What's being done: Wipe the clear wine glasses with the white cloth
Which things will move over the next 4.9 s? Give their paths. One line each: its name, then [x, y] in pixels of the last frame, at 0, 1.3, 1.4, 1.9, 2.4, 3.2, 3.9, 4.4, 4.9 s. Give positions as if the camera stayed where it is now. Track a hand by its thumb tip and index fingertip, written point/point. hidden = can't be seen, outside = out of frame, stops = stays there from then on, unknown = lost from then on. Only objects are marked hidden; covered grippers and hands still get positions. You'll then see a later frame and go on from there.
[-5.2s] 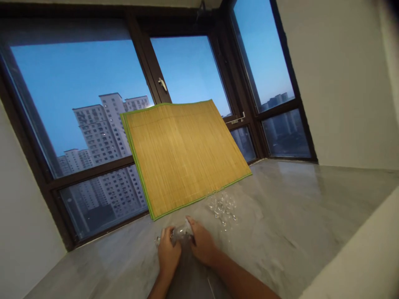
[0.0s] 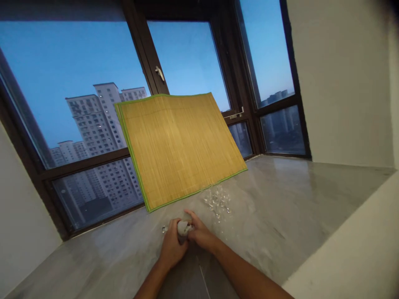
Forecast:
white cloth: [183, 228] [183, 218] [183, 217] [182, 230] [186, 269] stops
clear wine glass: [176, 229] [177, 221] [177, 221] [168, 225] [170, 219] [188, 216] [197, 210] [199, 210] [201, 208]
left hand: [186, 238]/[185, 221] [181, 226]/[175, 216] [177, 224]/[171, 216] [155, 216]/[167, 217] [164, 217]/[167, 213] [180, 221]/[172, 213] [182, 223]/[183, 221] [193, 230]/[194, 233] [186, 226]/[188, 229]
right hand: [185, 236]/[184, 211] [190, 215]/[191, 205] [192, 213]/[193, 203] [189, 224]/[189, 212] [182, 230]/[184, 216] [188, 220]/[193, 204] [195, 211]/[201, 200] [195, 212]/[200, 200] [200, 214]/[199, 200]

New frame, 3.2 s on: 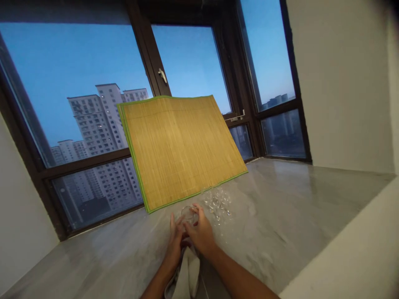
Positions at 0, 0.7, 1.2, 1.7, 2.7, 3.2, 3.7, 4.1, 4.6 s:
clear wine glass: [188, 217] [197, 211] [199, 211] [202, 210] [200, 210] [197, 212] [163, 213] [156, 217] [157, 220]
left hand: [180, 222]/[172, 214] [182, 224]/[183, 222] [193, 231]/[194, 234] [186, 227]/[188, 230] [196, 227]/[195, 226] [206, 235]/[205, 217] [172, 232]/[168, 219] [163, 234]/[163, 223] [195, 239]/[199, 230]
right hand: [188, 221]/[193, 205] [196, 213]/[202, 201] [196, 214]/[200, 202] [200, 216]/[199, 202] [225, 219]/[220, 217] [226, 219]/[221, 217] [226, 219]/[222, 218] [225, 219]/[222, 219] [229, 217]/[225, 213]

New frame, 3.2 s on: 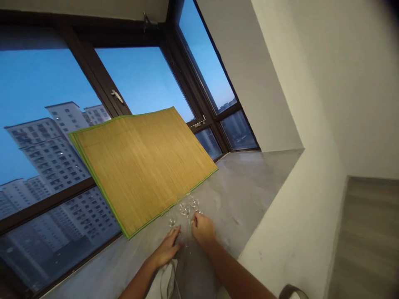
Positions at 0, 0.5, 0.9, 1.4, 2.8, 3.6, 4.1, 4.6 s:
clear wine glass: [173, 223] [141, 236] [134, 243] [133, 246] stops
clear wine glass: [185, 211] [185, 211] [185, 211] [185, 211] [161, 235] [140, 250] [135, 253] [135, 256]
clear wine glass: [195, 208] [195, 208] [195, 208] [195, 208] [195, 208] [195, 208] [191, 211] [167, 225]
left hand: [182, 243]/[181, 226] [152, 253]/[148, 240] [143, 258]/[143, 246] [171, 252]/[176, 241] [164, 266]/[171, 249] [148, 273]/[153, 257] [139, 279]/[144, 262] [141, 281]/[145, 263]
right hand: [197, 221]/[193, 221] [197, 222]/[193, 222] [196, 222]/[194, 223] [199, 219]/[195, 217] [201, 219]/[197, 215] [199, 224]/[198, 217] [193, 235]/[193, 228] [167, 253]/[171, 241]

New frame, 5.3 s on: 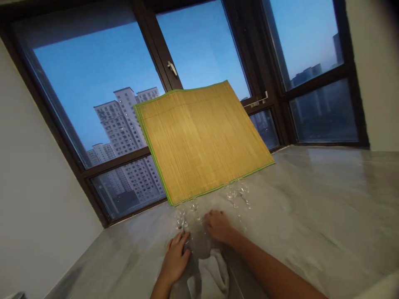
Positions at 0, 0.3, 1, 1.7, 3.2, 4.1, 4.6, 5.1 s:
white cloth: [209, 275] [209, 275] [209, 275] [209, 275] [209, 275] [201, 281] [213, 263] [229, 242]
clear wine glass: [231, 195] [232, 197] [214, 205] [197, 216] [193, 221] stops
clear wine glass: [243, 192] [243, 192] [243, 192] [243, 192] [202, 227] [199, 233] stops
left hand: [186, 251]/[189, 233] [186, 250]/[188, 233] [187, 253]/[190, 235] [188, 251]/[190, 235] [161, 239]/[165, 243] [175, 237]/[174, 231] [181, 238]/[183, 236] [183, 238]/[185, 237]
right hand: [207, 224]/[206, 220] [229, 216]/[231, 213] [216, 229]/[217, 224] [216, 223]/[216, 221] [211, 243]/[211, 250] [203, 270]/[208, 255] [239, 218]/[234, 206] [237, 241]/[231, 191]

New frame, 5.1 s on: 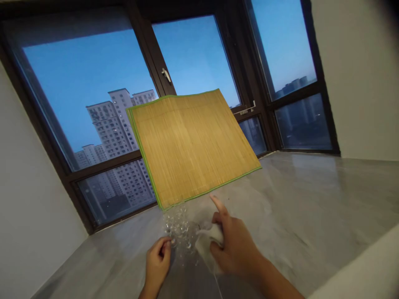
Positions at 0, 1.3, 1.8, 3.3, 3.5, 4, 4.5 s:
white cloth: [209, 243] [198, 241] hidden [216, 215] [217, 214] [212, 217] [205, 225]
clear wine glass: [186, 238] [186, 238] [186, 238] [190, 228] [189, 229] [192, 223] hidden
left hand: [168, 242]/[171, 242] [179, 241]/[176, 235] [181, 243]/[179, 237] [197, 227]/[193, 229] [195, 230]/[190, 234] [200, 229]/[199, 227] unknown
right hand: [217, 243]/[214, 195] [205, 228]/[200, 197] [212, 218]/[215, 199] [222, 222]/[218, 204] [224, 221]/[221, 206] [216, 223]/[214, 203] [205, 231]/[202, 209]

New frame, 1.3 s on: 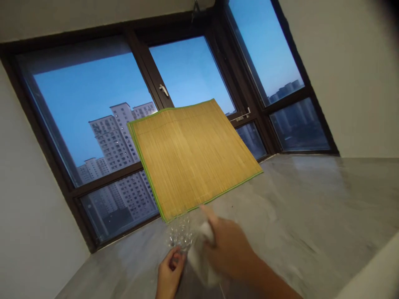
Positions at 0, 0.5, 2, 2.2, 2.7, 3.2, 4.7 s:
white cloth: [203, 253] hidden [220, 224] [222, 223] [216, 227] [209, 236] [207, 243]
clear wine glass: [186, 244] [186, 244] [194, 239] [194, 240] [196, 234] hidden [205, 242]
left hand: [184, 254]/[181, 247] [186, 256]/[184, 250] [202, 237]/[198, 240] [199, 241]/[195, 246] [205, 240]/[203, 238] unknown
right hand: [209, 239]/[202, 205] [217, 227]/[218, 207] [227, 231]/[222, 213] [230, 230]/[225, 214] [221, 232]/[218, 211] [210, 242]/[206, 218] [207, 244]/[201, 219]

